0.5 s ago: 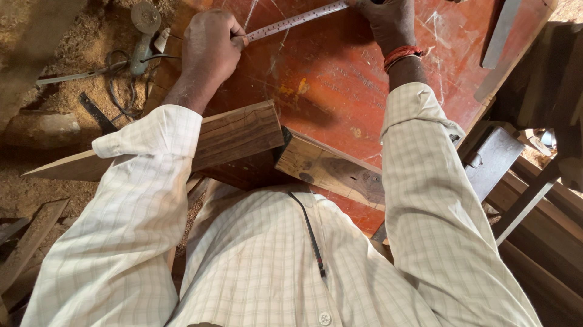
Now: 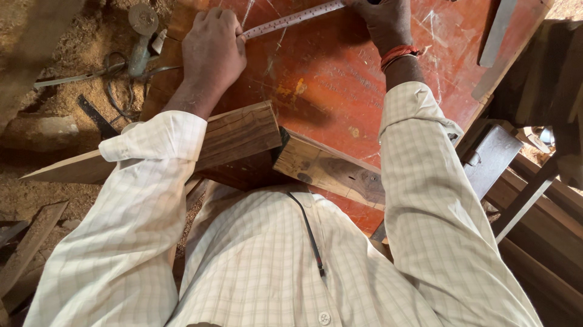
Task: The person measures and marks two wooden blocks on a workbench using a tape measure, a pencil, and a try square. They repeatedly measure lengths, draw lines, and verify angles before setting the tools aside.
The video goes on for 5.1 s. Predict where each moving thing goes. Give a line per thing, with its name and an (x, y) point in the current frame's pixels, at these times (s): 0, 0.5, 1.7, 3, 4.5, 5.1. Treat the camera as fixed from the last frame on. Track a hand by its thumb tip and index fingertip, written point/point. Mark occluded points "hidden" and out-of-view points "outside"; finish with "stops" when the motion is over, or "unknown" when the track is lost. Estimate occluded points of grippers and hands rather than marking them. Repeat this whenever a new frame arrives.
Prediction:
small white tape measure: (260, 32) (259, 32) (253, 39) (259, 35) outside (229, 11)
left hand: (241, 38)/(233, 33) (245, 40)/(236, 38) (261, 26)/(253, 26) (272, 14)/(263, 12) outside outside

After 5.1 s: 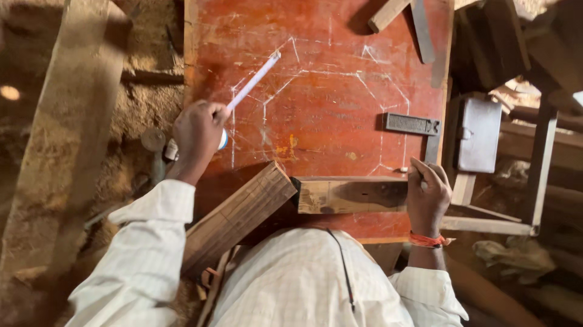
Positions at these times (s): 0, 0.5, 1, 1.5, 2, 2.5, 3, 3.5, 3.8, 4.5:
small white tape measure: (222, 136) (233, 175) (236, 177) (365, 158) (367, 164) (372, 166) stops
long tapered wooden block: (228, 223) (228, 223) (228, 223) (228, 223) (228, 223) (228, 223) (223, 236) (209, 36) outside outside
small white chalk piece: (402, 170) (402, 170) (402, 170) (402, 170) (402, 170) (421, 162) hidden hidden hidden (423, 164)
left hand: (226, 113)/(223, 114) (231, 156)/(230, 156) (235, 154)/(230, 157) (369, 137)/(363, 138) (365, 148)/(358, 148) (353, 169)/(341, 169) (270, 224)/(242, 182) (244, 50)/outside (279, 13)/outside (328, 119)/(327, 118)
right hand: (413, 166)/(413, 158) (335, 113)/(325, 94) (323, 112)/(317, 109) (373, 170)/(372, 162) (439, 163)/(444, 152) (423, 165)/(424, 160) (410, 149)/(409, 140) (449, 178)/(446, 168) (447, 213)/(454, 200) (420, 165)/(423, 157)

